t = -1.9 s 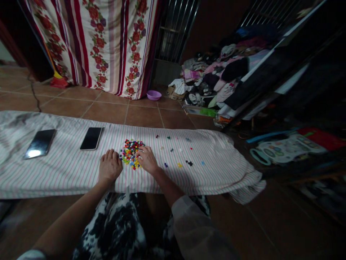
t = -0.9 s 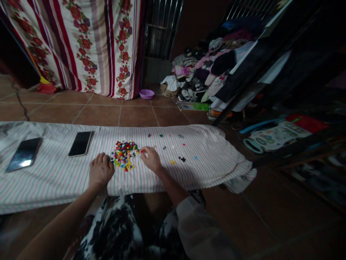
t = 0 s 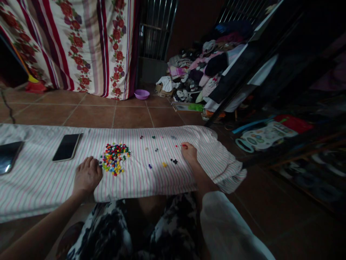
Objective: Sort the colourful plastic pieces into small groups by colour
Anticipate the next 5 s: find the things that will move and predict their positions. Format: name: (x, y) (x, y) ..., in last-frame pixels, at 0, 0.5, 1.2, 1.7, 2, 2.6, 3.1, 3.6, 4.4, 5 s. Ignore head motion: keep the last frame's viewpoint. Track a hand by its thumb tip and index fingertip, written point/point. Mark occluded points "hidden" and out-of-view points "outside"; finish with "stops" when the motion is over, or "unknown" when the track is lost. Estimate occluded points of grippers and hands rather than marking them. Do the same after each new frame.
small orange plastic piece: (184, 146) (177, 145) (151, 149) (126, 153) (127, 152) hidden hidden hidden hidden (136, 150)
right hand: (184, 148)/(180, 145) (178, 147)/(174, 145) (169, 141)/(166, 140) (130, 153)/(127, 153) (131, 152)/(127, 153) (128, 153)/(126, 152) (130, 152)/(128, 151) (128, 153)/(126, 151) (128, 153)/(126, 151) (136, 150)/(134, 147)

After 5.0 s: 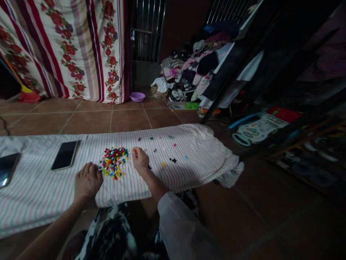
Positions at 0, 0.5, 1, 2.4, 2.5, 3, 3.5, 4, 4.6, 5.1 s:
small orange plastic piece: (135, 152) (173, 144) (184, 145) stops
small white plastic piece: hidden hidden hidden hidden hidden hidden (141, 151) (153, 147) (156, 148) (160, 148)
right hand: (135, 152)/(132, 150) (173, 144)/(170, 142) (185, 145)/(182, 144) (185, 144)/(182, 142) (181, 143)/(178, 142) (147, 151)/(144, 151) (143, 154)/(139, 154) (153, 149)/(152, 148) (156, 150)/(155, 148) (161, 150)/(159, 149)

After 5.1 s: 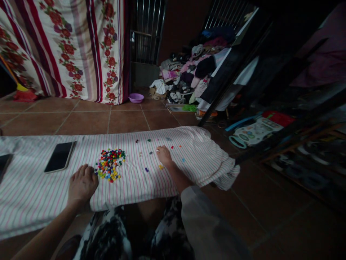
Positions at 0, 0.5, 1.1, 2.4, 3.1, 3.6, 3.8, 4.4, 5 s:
small orange plastic piece: hidden hidden hidden hidden hidden hidden hidden (155, 148) (182, 147)
right hand: (159, 152)/(157, 151) (158, 153)/(155, 150) (135, 175)/(129, 172) (121, 156)/(119, 155) (119, 162)/(114, 161) (115, 161)/(115, 163) (115, 161)/(114, 162) (156, 149)/(152, 147) (183, 148)/(181, 146)

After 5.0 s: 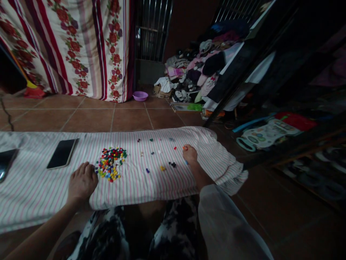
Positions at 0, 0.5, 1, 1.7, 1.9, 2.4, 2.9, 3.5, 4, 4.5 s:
right hand: (186, 149)/(184, 147) (186, 149)/(183, 146) (178, 148)/(176, 146) (171, 150)/(168, 150) (169, 151)/(166, 151) (170, 150)/(167, 149) (171, 149)/(168, 149) (171, 149)/(168, 149) (173, 147)/(170, 145) (139, 156)/(135, 156)

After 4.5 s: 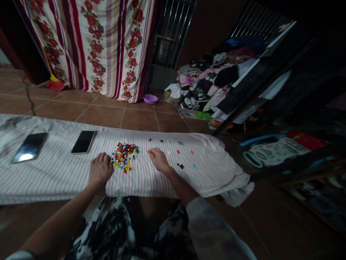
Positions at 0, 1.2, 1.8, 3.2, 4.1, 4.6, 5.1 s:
small yellow plastic piece: hidden hidden (136, 156) (169, 168) stops
right hand: (151, 154)/(146, 154) (141, 164)/(138, 158) (137, 159)/(137, 158) (170, 170)/(167, 168) (170, 169)/(166, 166) stops

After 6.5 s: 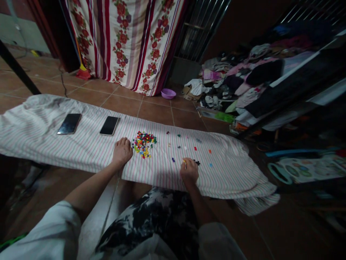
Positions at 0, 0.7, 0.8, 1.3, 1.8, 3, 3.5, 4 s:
right hand: (184, 163)/(182, 160) (184, 163)/(182, 159) (184, 163)/(182, 159) (186, 160)/(182, 155) (152, 158)/(152, 155) (182, 161)/(178, 157) (190, 166)/(187, 162) (184, 166)/(186, 158)

